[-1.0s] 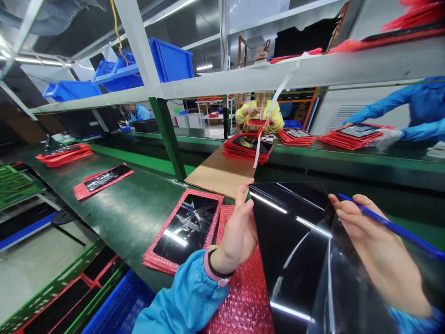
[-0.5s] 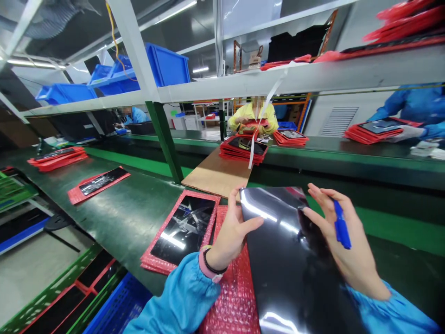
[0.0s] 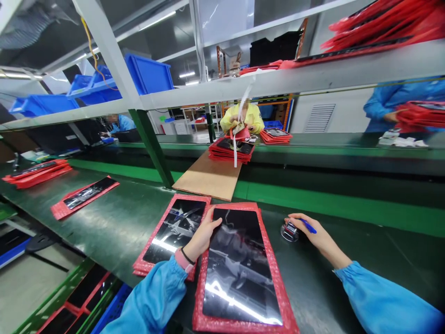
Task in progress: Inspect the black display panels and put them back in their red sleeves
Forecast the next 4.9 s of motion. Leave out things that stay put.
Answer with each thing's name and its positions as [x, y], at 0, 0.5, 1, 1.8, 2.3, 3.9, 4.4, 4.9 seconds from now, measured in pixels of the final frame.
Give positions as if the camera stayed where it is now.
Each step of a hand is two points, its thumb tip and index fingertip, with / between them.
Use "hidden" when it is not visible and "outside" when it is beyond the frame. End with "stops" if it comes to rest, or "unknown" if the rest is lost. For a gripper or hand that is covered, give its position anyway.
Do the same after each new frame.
black display panel: [240, 264] [240, 270] [233, 271] [168, 236] [164, 232] stops
black display panel: hidden hidden hidden [235, 260] [235, 259] [275, 210] [252, 190] [237, 176]
red bubble-wrap sleeve: [242, 271] [243, 273] [237, 271] [171, 241] [166, 234] stops
blue pen: [307, 225] [293, 258] [281, 281] [285, 256] [276, 267] hidden hidden [284, 220]
left hand: [223, 216]/[220, 205] [210, 223]/[209, 212] [214, 232]/[207, 229] [166, 218]/[168, 209] [208, 237]/[207, 229] [261, 245]/[271, 249] [213, 181]/[212, 184] [183, 186]/[185, 185]
right hand: [290, 218]/[288, 218] [273, 245]/[269, 231] [259, 268]/[253, 247] [269, 239]/[256, 242] [249, 264]/[263, 273] unknown

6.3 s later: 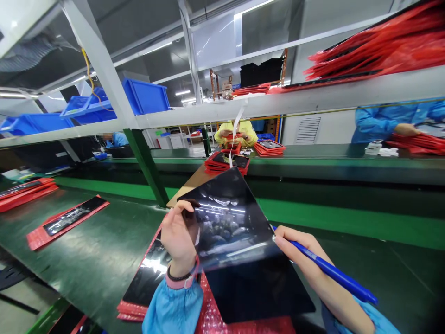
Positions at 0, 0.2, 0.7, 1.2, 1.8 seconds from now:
black display panel: [243, 246] [250, 262] [247, 254] [267, 267] [273, 264]
blue pen: [327, 267] [326, 284] [308, 274] [375, 278] [332, 242]
left hand: [174, 209]/[193, 214] [181, 217]/[201, 221] [195, 235]/[208, 237] [225, 262]/[232, 267] [258, 282]/[212, 214]
right hand: [273, 237]/[285, 259] [263, 248]/[263, 246] [271, 264]/[295, 233] [307, 253]/[324, 275] [293, 220]/[311, 221]

